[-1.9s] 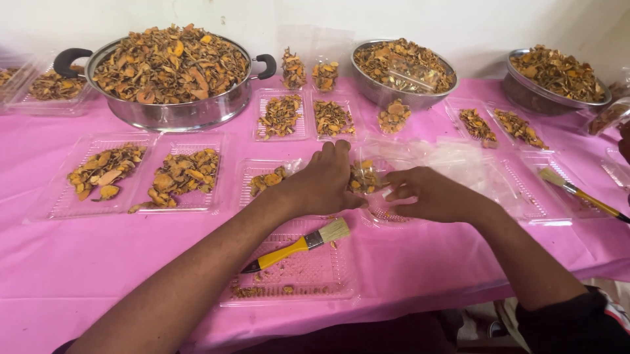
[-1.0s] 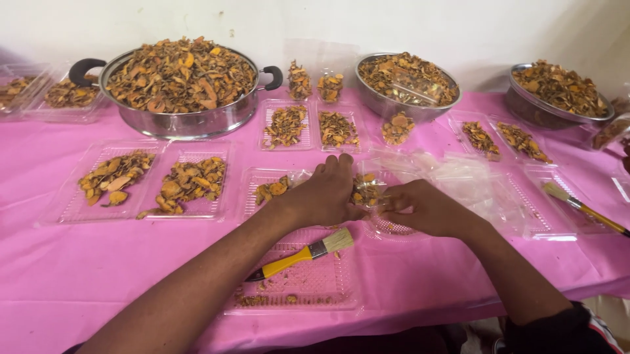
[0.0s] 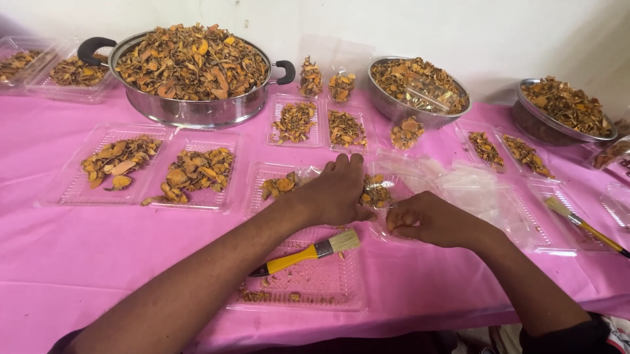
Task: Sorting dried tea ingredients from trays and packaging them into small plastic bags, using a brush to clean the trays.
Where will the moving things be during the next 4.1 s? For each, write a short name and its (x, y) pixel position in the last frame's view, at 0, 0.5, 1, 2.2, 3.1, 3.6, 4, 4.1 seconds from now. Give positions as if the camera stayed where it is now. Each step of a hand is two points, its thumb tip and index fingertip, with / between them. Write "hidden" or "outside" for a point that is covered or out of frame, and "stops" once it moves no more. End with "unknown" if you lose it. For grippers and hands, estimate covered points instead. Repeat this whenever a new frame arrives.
small clear zip bag of dried slices: (377, 190) (378, 170) (356, 152) (337, 166) (333, 174) (333, 181) (349, 175) (339, 176)
left hand: (371, 222)/(358, 172) (385, 204)/(363, 155) (376, 145)/(352, 138) (349, 120)/(340, 132) (333, 127)/(318, 141) (330, 149)/(326, 153) (329, 145)/(325, 150) (327, 143)/(323, 148)
right hand: (395, 232)/(384, 229) (400, 167)/(389, 162) (389, 146)/(374, 137) (359, 132)/(365, 126) (361, 133)/(361, 136) (358, 136)/(355, 138) (376, 129)/(373, 133) (368, 133)/(366, 137)

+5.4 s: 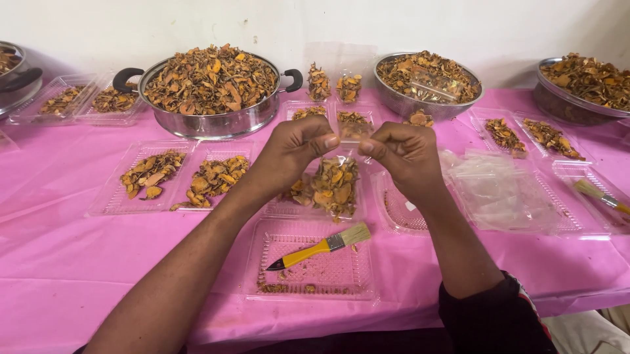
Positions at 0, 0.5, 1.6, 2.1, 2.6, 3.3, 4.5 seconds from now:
small clear zip bag of dried slices: (337, 178) (328, 177) (579, 26) (346, 134) (344, 139) (345, 132) (347, 131)
left hand: (339, 139)/(334, 153) (335, 143)/(334, 159) (294, 102)/(300, 112) (325, 141)/(336, 127) (337, 171)/(324, 155) (346, 181)/(349, 144) (339, 176)/(308, 144)
right hand: (358, 140)/(364, 151) (369, 159)/(364, 152) (419, 73)/(426, 84) (358, 111)/(387, 140) (377, 88)/(384, 111) (340, 120)/(336, 123) (383, 86)/(374, 91)

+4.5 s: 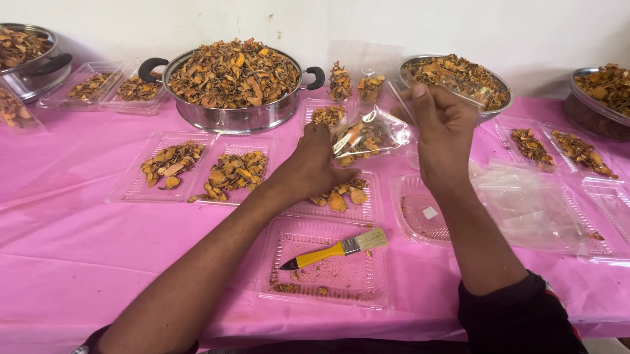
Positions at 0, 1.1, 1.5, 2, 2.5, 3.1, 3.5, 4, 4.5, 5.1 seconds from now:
small clear zip bag of dried slices: (372, 133) (346, 122) (331, 116) (342, 116) (337, 117) (317, 138) (310, 136) (307, 135) (307, 138) (287, 96)
left hand: (360, 178)/(329, 144) (375, 168)/(314, 99) (354, 144)/(317, 113) (353, 154)/(312, 100) (329, 143)/(320, 125) (301, 139)/(301, 130) (293, 135)/(299, 131) (287, 132)/(294, 130) (290, 129)/(295, 126) (276, 100)/(282, 100)
right hand: (415, 89)/(404, 93) (358, 81)/(350, 90) (344, 81)/(338, 93) (366, 94)/(361, 98) (365, 95)/(357, 95) (323, 108)/(314, 104) (330, 127)/(321, 100) (345, 131)/(346, 101) (423, 131)/(420, 115) (427, 159)/(419, 145)

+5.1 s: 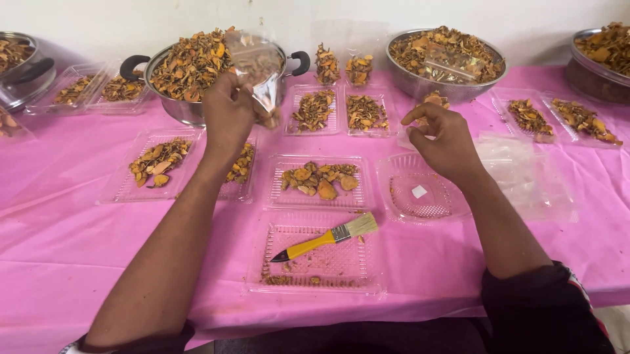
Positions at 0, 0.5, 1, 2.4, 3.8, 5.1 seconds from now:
small clear zip bag of dried slices: (261, 82) (273, 76) (274, 83) (270, 88) stops
yellow-handled brush: (326, 238) (326, 238) (326, 238) (325, 241) (393, 306) hidden
clear hinged tray with dried slices: (318, 209) (318, 209) (318, 209) (318, 209) (318, 209) (278, 270)
left hand: (253, 88)/(259, 86) (267, 86)/(267, 89) (280, 108)/(275, 109) (307, 209)/(306, 203) (268, 200)/(248, 220) unknown
right hand: (413, 136)/(403, 123) (405, 135)/(398, 128) (403, 140)/(392, 132) (341, 240)/(340, 241) (376, 310)/(372, 306) outside/(338, 314)

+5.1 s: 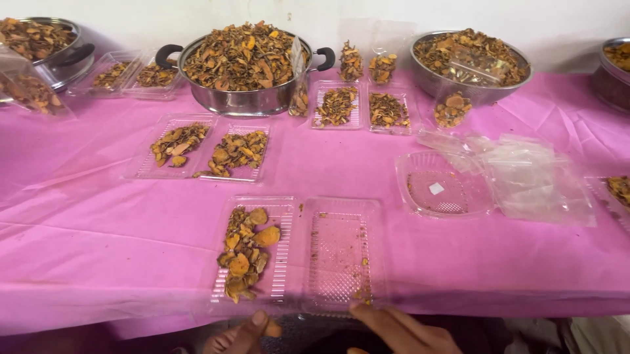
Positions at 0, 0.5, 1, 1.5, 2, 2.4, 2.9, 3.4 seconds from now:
yellow-handled brush: hidden (394, 285) (375, 196) (457, 215) (511, 250) (393, 249) (390, 250) (386, 233)
clear hinged tray with dried slices: (298, 256) (300, 253) (316, 217) (326, 205) (329, 202) (341, 201) stops
right hand: (355, 346)/(355, 301) (387, 288)/(371, 267) (390, 198)/(372, 199) (444, 219)/(425, 208) (483, 234)/(464, 216) (370, 262)/(362, 243) (385, 248)/(373, 241) (387, 229)/(370, 220)

